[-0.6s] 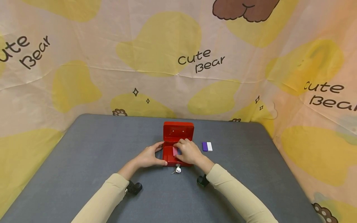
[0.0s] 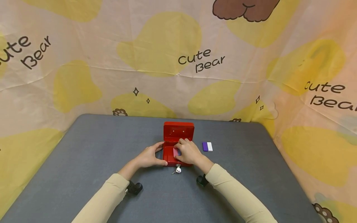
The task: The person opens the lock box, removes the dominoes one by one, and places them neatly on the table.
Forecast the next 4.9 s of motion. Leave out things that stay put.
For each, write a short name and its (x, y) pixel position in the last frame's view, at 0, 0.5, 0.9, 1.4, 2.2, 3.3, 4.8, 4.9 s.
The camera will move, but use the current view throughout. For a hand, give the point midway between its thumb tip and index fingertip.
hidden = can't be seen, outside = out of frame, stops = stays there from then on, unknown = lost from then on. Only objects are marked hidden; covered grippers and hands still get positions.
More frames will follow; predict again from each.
pink domino: (176, 152) (175, 153) (175, 153) (175, 154) (175, 153) (180, 151) (197, 147) (199, 147)
right hand: (172, 153) (171, 152) (170, 153) (170, 154) (171, 153) (175, 151) (193, 147) (195, 147)

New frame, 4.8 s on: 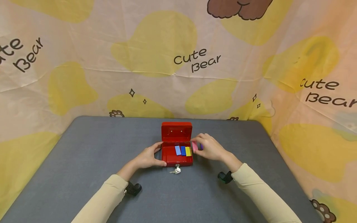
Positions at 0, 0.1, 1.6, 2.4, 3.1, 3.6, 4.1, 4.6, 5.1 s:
pink domino: (195, 147) (197, 146) (213, 143) stops
right hand: (190, 147) (192, 147) (209, 143) (209, 145) (208, 146) (208, 145) (207, 142) (201, 141) (194, 144)

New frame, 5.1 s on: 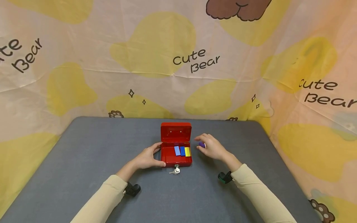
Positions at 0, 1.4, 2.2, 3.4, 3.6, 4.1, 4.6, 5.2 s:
right hand: (194, 145) (175, 148) (175, 152) (169, 149) (169, 150) stops

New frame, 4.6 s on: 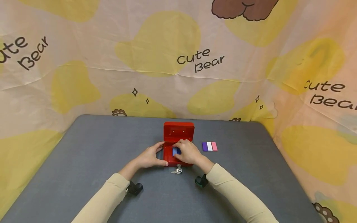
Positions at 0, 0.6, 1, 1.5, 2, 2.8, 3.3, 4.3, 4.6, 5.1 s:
light blue domino: (175, 151) (175, 152) (174, 152) (174, 153) (174, 153) (174, 152) (176, 150) (189, 147) (195, 146) (205, 144)
right hand: (171, 152) (171, 152) (171, 153) (171, 153) (171, 154) (171, 153) (173, 151) (185, 148) (191, 147) (202, 144)

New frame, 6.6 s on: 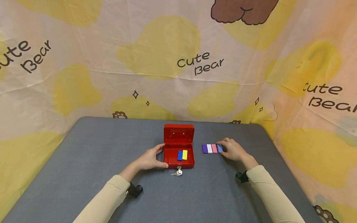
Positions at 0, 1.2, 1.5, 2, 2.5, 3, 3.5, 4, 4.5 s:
right hand: (217, 148) (216, 148) (214, 145) (205, 145) (194, 147) (185, 151) (178, 153) (176, 155) (176, 156)

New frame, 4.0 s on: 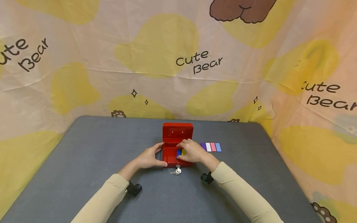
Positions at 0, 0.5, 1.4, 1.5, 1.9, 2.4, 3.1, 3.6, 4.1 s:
dark blue domino: (179, 153) (179, 153) (179, 154) (179, 154) (179, 153) (182, 151) (195, 148) (205, 145) (214, 144)
right hand: (175, 153) (175, 154) (175, 155) (175, 155) (175, 155) (179, 152) (191, 149) (201, 146) (210, 145)

